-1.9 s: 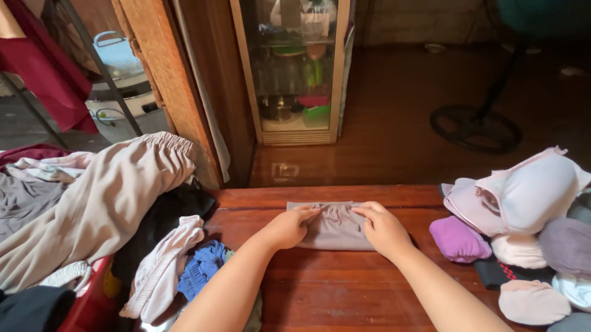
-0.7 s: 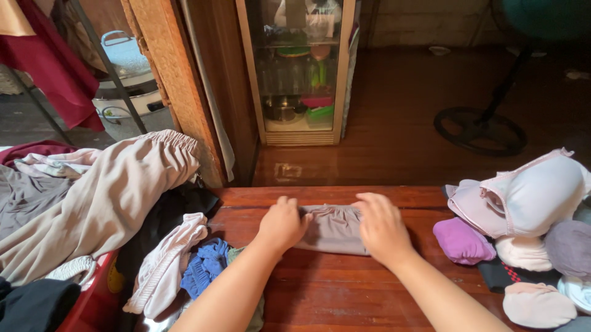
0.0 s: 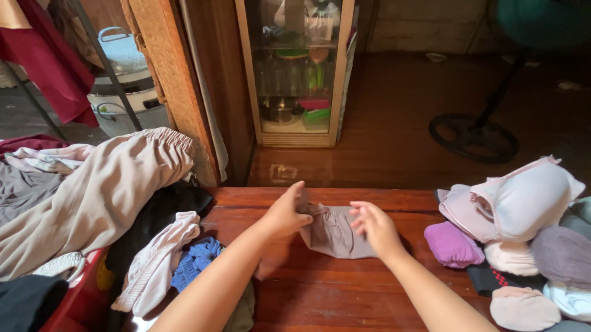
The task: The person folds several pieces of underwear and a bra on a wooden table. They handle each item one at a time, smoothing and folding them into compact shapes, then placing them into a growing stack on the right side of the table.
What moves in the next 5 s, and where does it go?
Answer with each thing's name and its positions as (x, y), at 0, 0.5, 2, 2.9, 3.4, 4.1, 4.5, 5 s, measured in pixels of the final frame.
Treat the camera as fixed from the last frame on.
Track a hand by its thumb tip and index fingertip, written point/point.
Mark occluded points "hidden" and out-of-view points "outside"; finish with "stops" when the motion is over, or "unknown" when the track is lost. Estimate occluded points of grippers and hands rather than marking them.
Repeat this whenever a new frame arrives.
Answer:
gray-mauve underwear: (338, 232) (366, 234) (350, 232) (372, 241) (398, 241) outside outside hidden
left hand: (313, 219)/(303, 184) (348, 210)/(364, 195) (337, 203)/(326, 202) (351, 228)/(338, 201) (338, 217)/(334, 203) (460, 220)/(457, 205) (490, 252)/(490, 238) (350, 209)/(360, 193)
right hand: (364, 208)/(353, 204) (361, 223)/(360, 207) (362, 226)/(360, 220) (354, 242)/(354, 222) (361, 224)/(366, 218) (586, 211)/outside outside (426, 209)/(420, 191)

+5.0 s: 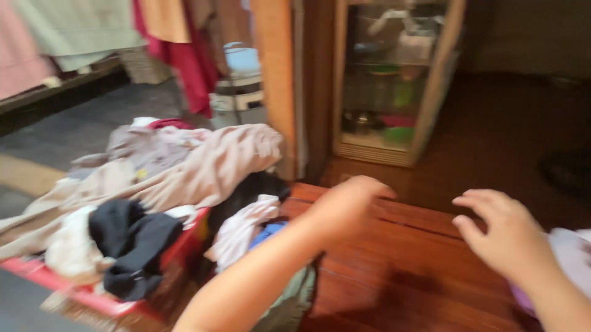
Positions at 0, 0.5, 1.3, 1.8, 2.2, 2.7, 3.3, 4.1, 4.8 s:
white underwear: (242, 231) (222, 224) (369, 223) (399, 218) (407, 235) (401, 248) (370, 228) (376, 201) (350, 256)
left hand: (379, 210)/(392, 195) (255, 194)/(245, 201) (329, 217)/(332, 203) (349, 228)/(344, 217) (357, 311)/(347, 298) (354, 312)/(328, 300) (304, 179)/(295, 186) (292, 166)/(298, 162) (302, 203)/(311, 199)
right hand: (460, 220)/(457, 202) (322, 250)/(316, 245) (397, 221)/(390, 212) (382, 227)/(392, 227) (405, 236)/(408, 236) (418, 260)/(417, 264) (461, 220)/(457, 225) (510, 199)/(493, 191) (422, 216)/(418, 207)

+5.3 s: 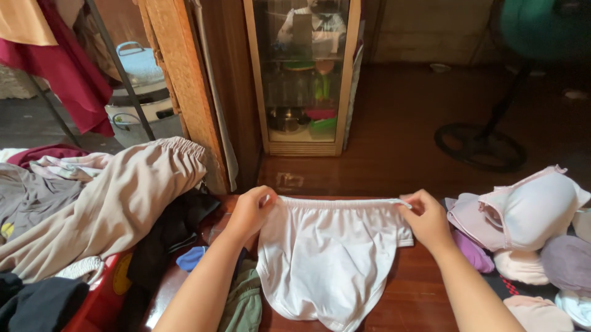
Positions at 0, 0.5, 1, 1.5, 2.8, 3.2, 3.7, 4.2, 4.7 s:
white underwear: (331, 258) (346, 263) (340, 255) (338, 241) (341, 236) (340, 227) (340, 240) (341, 245) (341, 246)
blue underwear: (191, 259) (191, 259) (191, 259) (191, 259) (191, 259) (191, 259) (191, 259) (201, 265) (209, 221)
olive green garment: (243, 300) (243, 300) (243, 300) (243, 300) (243, 300) (243, 300) (243, 300) outside (182, 277)
left hand: (274, 202)/(279, 198) (296, 251)/(306, 225) (301, 302)/(314, 240) (313, 270)/(326, 267) (302, 251)/(309, 233) (324, 253)/(328, 231) (308, 274)/(321, 241) (212, 320)/(244, 267) (280, 224)/(283, 220)
right hand: (397, 209)/(401, 203) (384, 219)/(382, 193) (341, 256)/(346, 221) (337, 314)/(351, 279) (334, 277)/(340, 249) (330, 264)/(331, 227) (356, 286)/(343, 263) (314, 285)/(304, 274) (347, 266)/(336, 236)

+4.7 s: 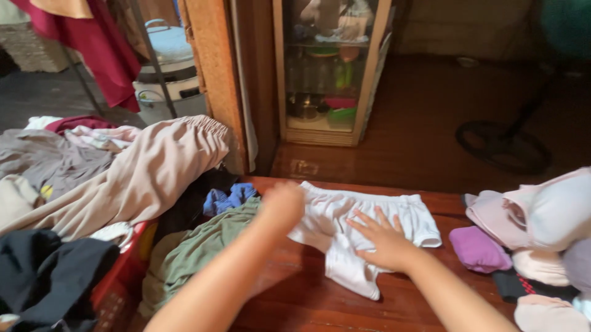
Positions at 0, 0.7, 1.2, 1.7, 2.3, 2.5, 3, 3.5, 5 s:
white underwear: (356, 231) (355, 228) (354, 243) (352, 234) (359, 242) (357, 230) (355, 223) (358, 213) (350, 244)
left hand: (296, 207)/(299, 203) (358, 285)/(366, 284) (336, 239)/(328, 206) (388, 301)/(379, 291) (334, 220)/(327, 196) (322, 207)/(319, 190) (351, 284)/(351, 269) (314, 247)/(323, 247) (322, 204)/(325, 195)
right hand: (360, 252)/(351, 222) (380, 229)/(369, 214) (369, 258)/(372, 215) (372, 223)/(363, 208) (377, 225)/(374, 206) (380, 221)/(379, 203) (370, 249)/(371, 239) (375, 258)/(383, 255) (379, 211)/(371, 199)

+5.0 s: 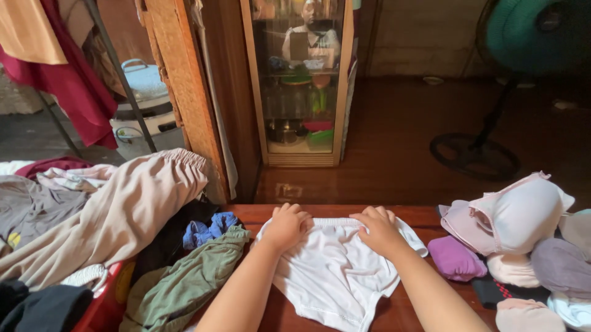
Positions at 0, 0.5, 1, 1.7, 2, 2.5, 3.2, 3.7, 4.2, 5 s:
white underwear: (335, 266) (333, 267) (335, 273) (323, 218) (341, 255) (348, 252) (339, 244) (333, 240) (329, 233) (350, 247)
left hand: (305, 227)/(307, 218) (298, 225)/(303, 223) (302, 251)/(299, 238) (281, 247)/(285, 241) (290, 246)/(290, 243) (332, 241)/(334, 238) (300, 281)/(299, 263) (267, 213)/(288, 217) (259, 177)/(269, 179) (271, 189)/(276, 181)
right hand: (361, 229)/(353, 218) (376, 235)/(369, 233) (365, 252)/(363, 238) (402, 248)/(391, 245) (394, 242)/(389, 244) (377, 240)/(376, 242) (372, 279)/(374, 266) (415, 235)/(409, 242) (422, 194)/(409, 191) (457, 188)/(451, 181)

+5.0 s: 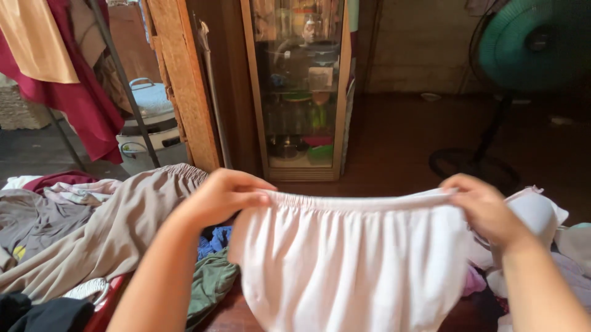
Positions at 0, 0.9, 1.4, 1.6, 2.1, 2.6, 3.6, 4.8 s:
white underwear: (346, 258) (343, 290) (335, 273) (342, 219) (342, 261) (337, 250) (327, 237) (316, 259)
left hand: (268, 200)/(273, 192) (277, 291)/(271, 288) (293, 258)/(295, 245) (297, 216)/(298, 208) (274, 233)/(274, 228) (290, 232)/(276, 233) (324, 232)/(315, 232) (311, 238)/(302, 229)
right hand: (451, 200)/(445, 193) (417, 279)/(408, 290) (382, 255)/(376, 249) (402, 228)/(388, 219) (394, 240)/(393, 235) (381, 234)/(384, 226) (326, 247)/(320, 243) (335, 271)/(315, 258)

